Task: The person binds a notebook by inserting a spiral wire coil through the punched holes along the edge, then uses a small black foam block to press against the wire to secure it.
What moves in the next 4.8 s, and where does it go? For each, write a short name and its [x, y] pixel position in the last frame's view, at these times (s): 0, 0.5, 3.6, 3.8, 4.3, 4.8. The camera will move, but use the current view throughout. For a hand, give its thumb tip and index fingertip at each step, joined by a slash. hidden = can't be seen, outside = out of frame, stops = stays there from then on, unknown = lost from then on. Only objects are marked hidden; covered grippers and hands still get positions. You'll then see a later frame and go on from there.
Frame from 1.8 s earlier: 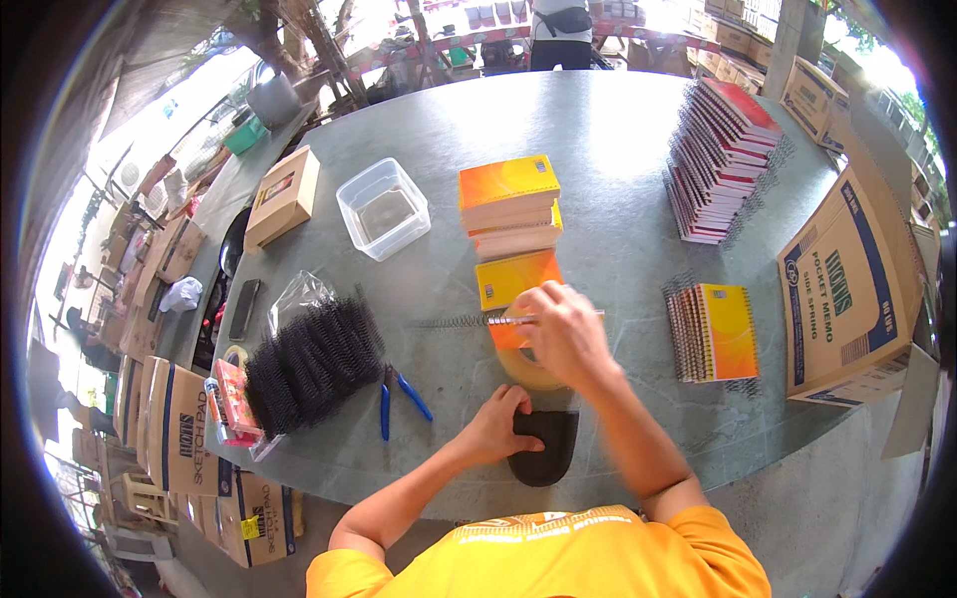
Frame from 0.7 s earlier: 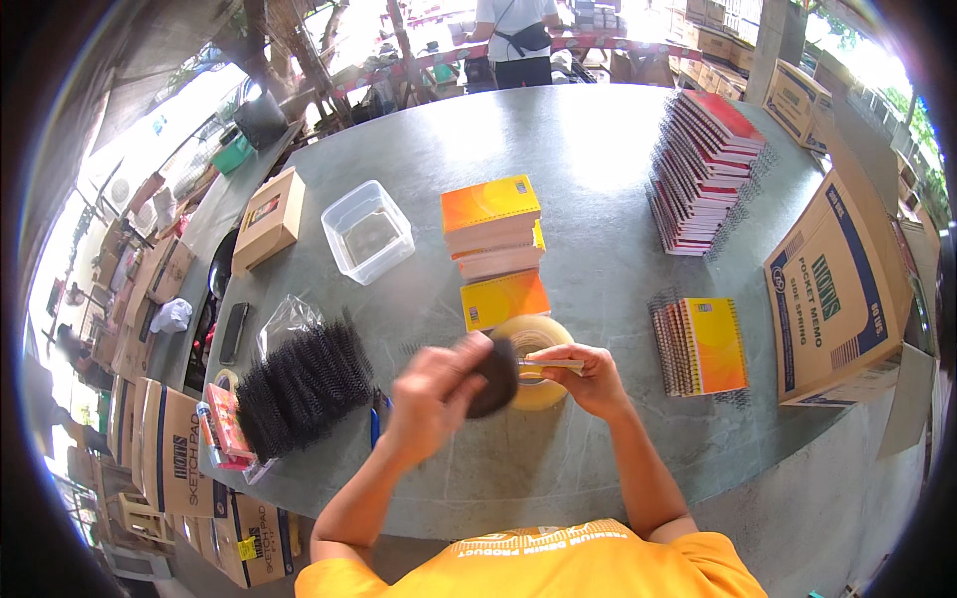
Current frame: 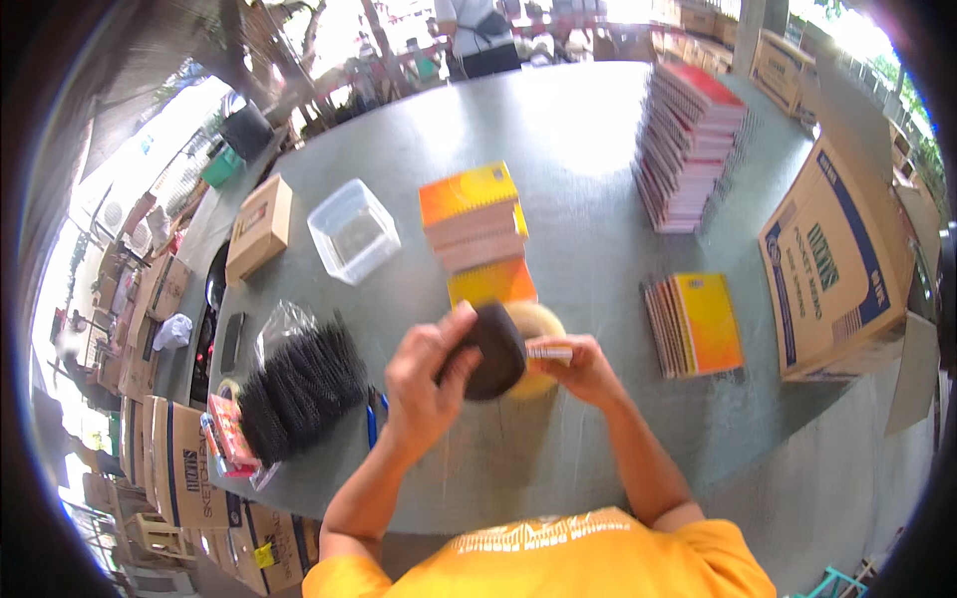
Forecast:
black foam block: [487, 353] [510, 438] stops
yellow-orange pocket notebook: [535, 353] [528, 353] [706, 315] stops
black spiral wire coil: [535, 353] [529, 350] [682, 318] stops
left hand: [488, 374]/[493, 335] [512, 360]/[508, 331] [471, 324]/[477, 301] [474, 326]/[478, 306] [470, 315]/[469, 307] [471, 314]/[470, 302]
right hand: [533, 361]/[522, 345] [540, 362]/[528, 342] [593, 329]/[581, 351] [587, 333]/[577, 353] [583, 334]/[574, 352] unknown

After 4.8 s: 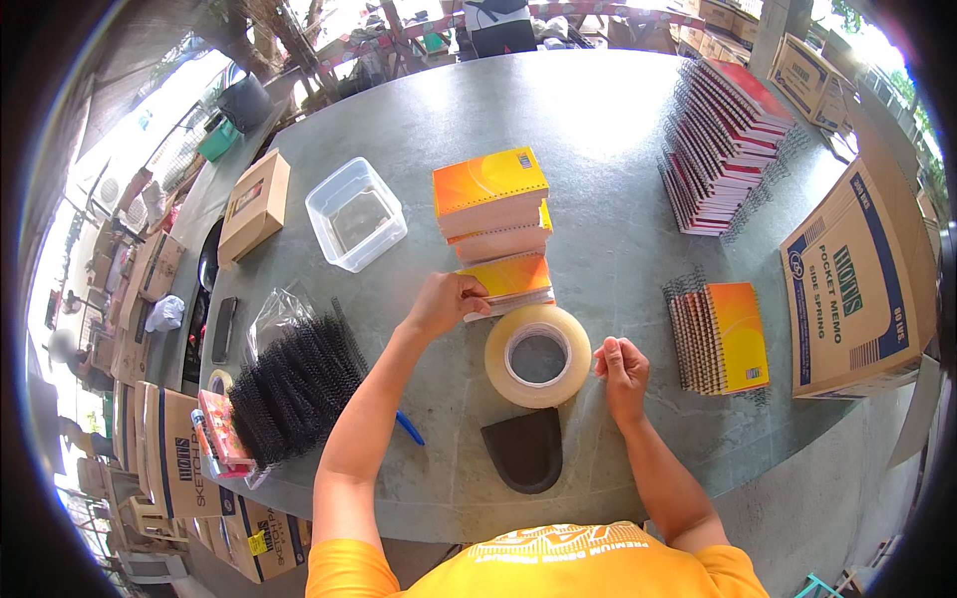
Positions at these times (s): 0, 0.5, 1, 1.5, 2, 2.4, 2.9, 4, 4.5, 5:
yellow-orange pocket notebook: [504, 278] [503, 285] [513, 279] [505, 290] [504, 289] [500, 282] [493, 270] [543, 332] [532, 338] [542, 322]
left hand: [483, 309]/[482, 296] [473, 298]/[471, 291] [453, 317]/[452, 309] [477, 313]/[472, 310] [476, 313]/[470, 311] [472, 318]/[467, 304] [455, 306]/[443, 290] [534, 357]/[534, 339] [541, 355]/[537, 338] [381, 354]/[371, 347]

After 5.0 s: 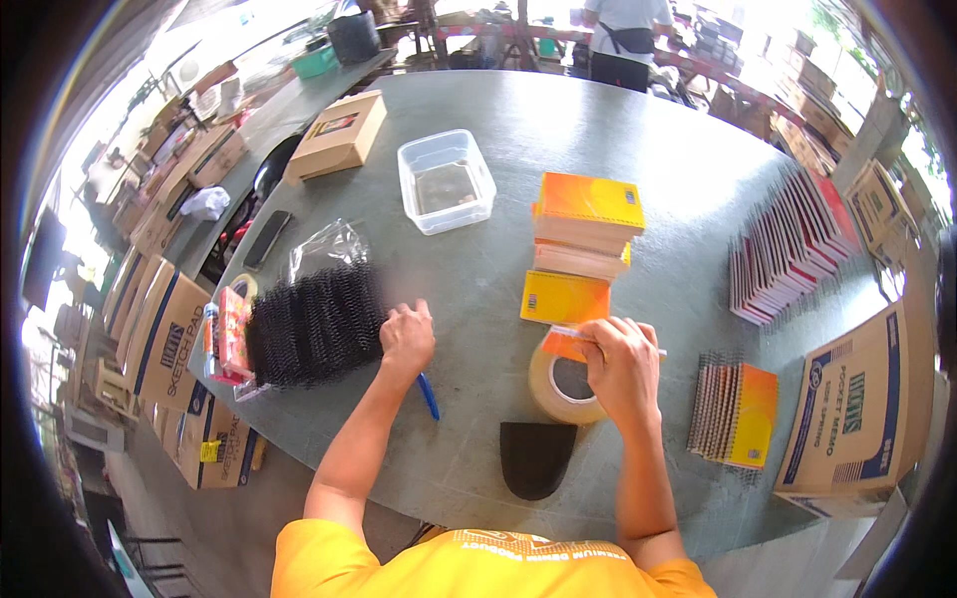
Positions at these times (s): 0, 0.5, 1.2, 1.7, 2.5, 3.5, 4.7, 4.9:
black foam block: [535, 459] [535, 459] [535, 459] [535, 459] [535, 459] [535, 459] [538, 337] [543, 322]
black spiral wire coil: hidden [433, 253] [516, 344] [491, 390] [512, 340] [509, 328] [566, 339] [578, 345]
left hand: [419, 321]/[412, 311] [449, 265]/[452, 243] [533, 341]/[529, 344] [522, 319]/[517, 358] [524, 345]/[525, 328] [544, 393]/[531, 376] [515, 339]/[538, 299] [537, 349]/[565, 309]
right hand: [583, 347]/[582, 345] [571, 336]/[570, 332] [562, 345]/[559, 335] [562, 344]/[556, 335] [556, 348]/[555, 336] [557, 345]/[559, 336] [596, 366]/[597, 349] [596, 366]/[596, 352]

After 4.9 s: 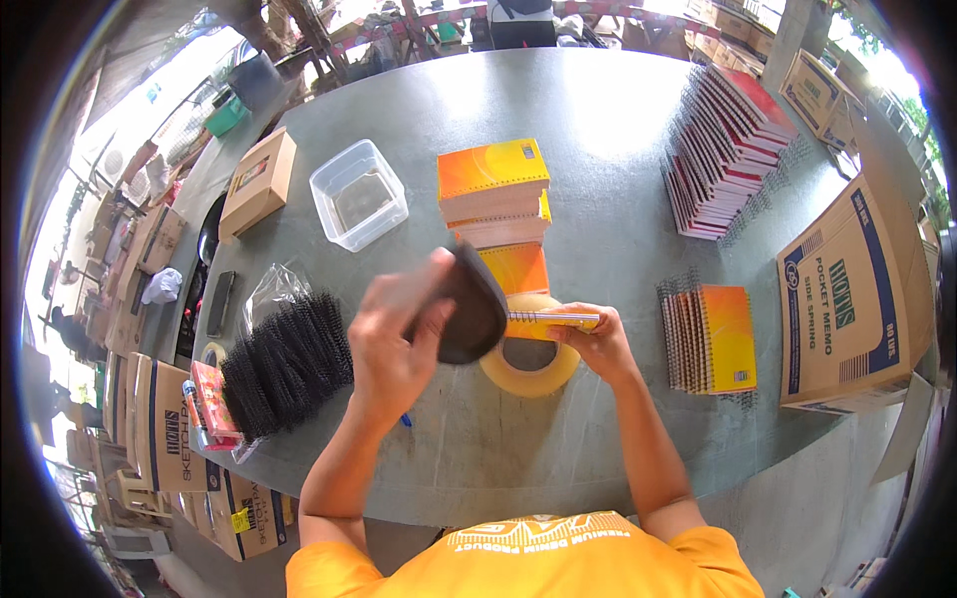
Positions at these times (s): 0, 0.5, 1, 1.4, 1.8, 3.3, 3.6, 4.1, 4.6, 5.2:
black foam block: [468, 306] [515, 303] [539, 452] stops
yellow-orange pocket notebook: [544, 318] [559, 328] [550, 330] [543, 327] [562, 324] [734, 347] stops
yellow-orange pocket notebook: [511, 271] [511, 271] [511, 271] [511, 271] [511, 271] [511, 271] [511, 271] [505, 271] [515, 266] [536, 329]
black spiral wire coil: [523, 315] [560, 327] [552, 328] [546, 322] [563, 321] [762, 350] [757, 340] stops
left hand: [469, 334]/[480, 288] [512, 328]/[530, 283] [540, 352]/[529, 327] [528, 335]/[520, 316] [555, 334]/[555, 308] [668, 398]/[681, 359] [666, 328]/[678, 275] [490, 303]/[487, 278] [484, 306]/[491, 287] [518, 346]/[519, 327]
right hand: [546, 332]/[543, 318] [546, 343]/[543, 327] [554, 333]/[549, 320] [565, 333]/[569, 317] [566, 333]/[563, 322] [742, 334]/[752, 310] [754, 324]/[767, 293] [580, 395]/[576, 376] [574, 319]/[572, 299] [544, 341]/[555, 328]

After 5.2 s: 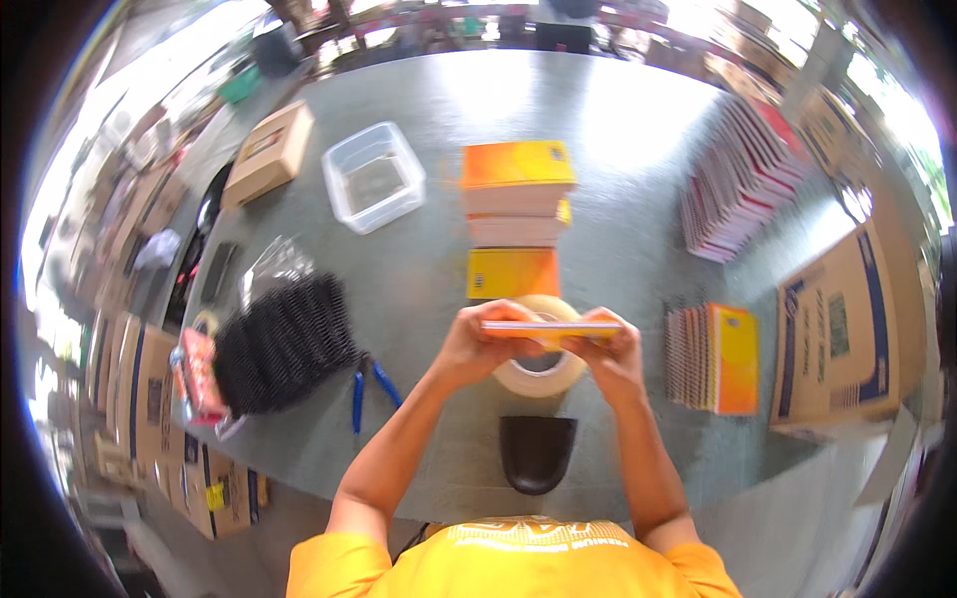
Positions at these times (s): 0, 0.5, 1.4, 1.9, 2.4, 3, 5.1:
black foam block: [537, 453] [537, 453] [537, 453] [537, 453] [537, 453] [537, 453] [491, 337]
black spiral wire coil: hidden hidden [348, 297] [390, 258] [456, 311] [456, 348] [495, 294]
left hand: [533, 344]/[536, 325] [456, 335]/[448, 311] [384, 295]/[376, 299] [378, 252]/[369, 230] [470, 330]/[471, 310] [486, 318]/[482, 317] [470, 312]/[477, 268]
right hand: [558, 341]/[570, 330] [521, 339]/[518, 322] [513, 315]/[512, 309] [513, 315]/[514, 309] [493, 318]/[509, 315] [506, 319]/[508, 313] [560, 323]/[556, 313]

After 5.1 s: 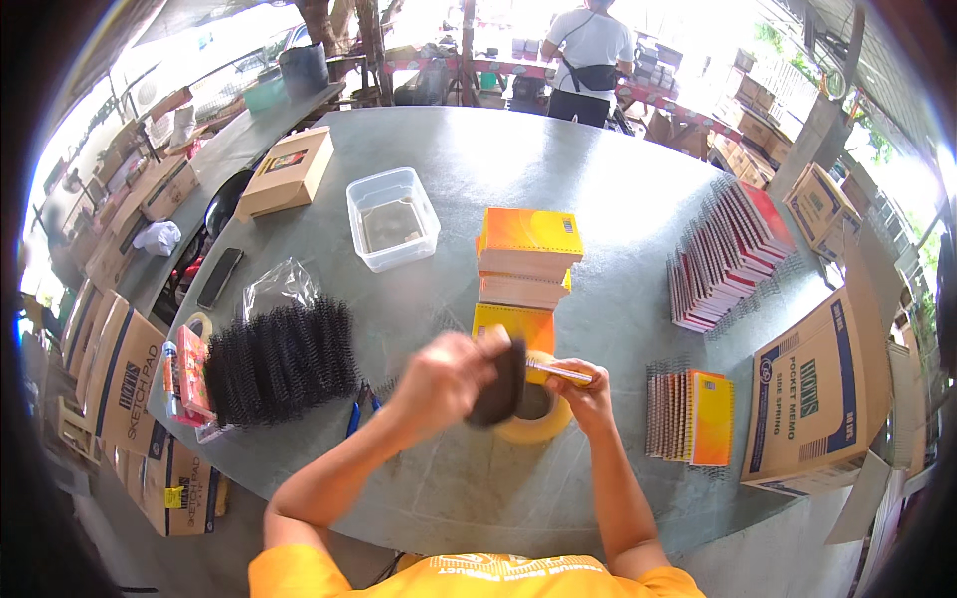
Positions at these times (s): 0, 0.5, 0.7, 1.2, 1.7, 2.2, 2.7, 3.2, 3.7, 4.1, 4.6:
black foam block: [498, 383] [535, 379] [543, 349] [540, 497] [525, 498] stops
yellow-orange pocket notebook: [547, 369] [563, 377] [567, 380] [532, 377] [546, 385] [543, 390] [710, 424] stops
black spiral wire coil: [493, 347] [557, 370] [567, 378] [527, 371] [546, 379] [524, 375] [688, 421] [686, 417] [683, 413] [692, 416] [692, 416]
left hand: [476, 359]/[489, 320] [519, 375]/[543, 345] [531, 359]/[552, 325] [541, 490]/[552, 467] [571, 401]/[571, 379] [576, 402]/[582, 391] [611, 432]/[623, 406] [686, 421]/[678, 389] [686, 421]/[677, 392] [508, 329]/[511, 317] [476, 349]/[490, 332]
right hand: [550, 379]/[547, 369] [556, 388]/[554, 371] [553, 390]/[548, 373] [559, 389]/[554, 372] [560, 399]/[556, 387] [565, 405]/[560, 389] [679, 472]/[703, 439] [719, 404]/[722, 385] [717, 397]/[721, 378] [777, 433]/[792, 399] [624, 434]/[617, 412]

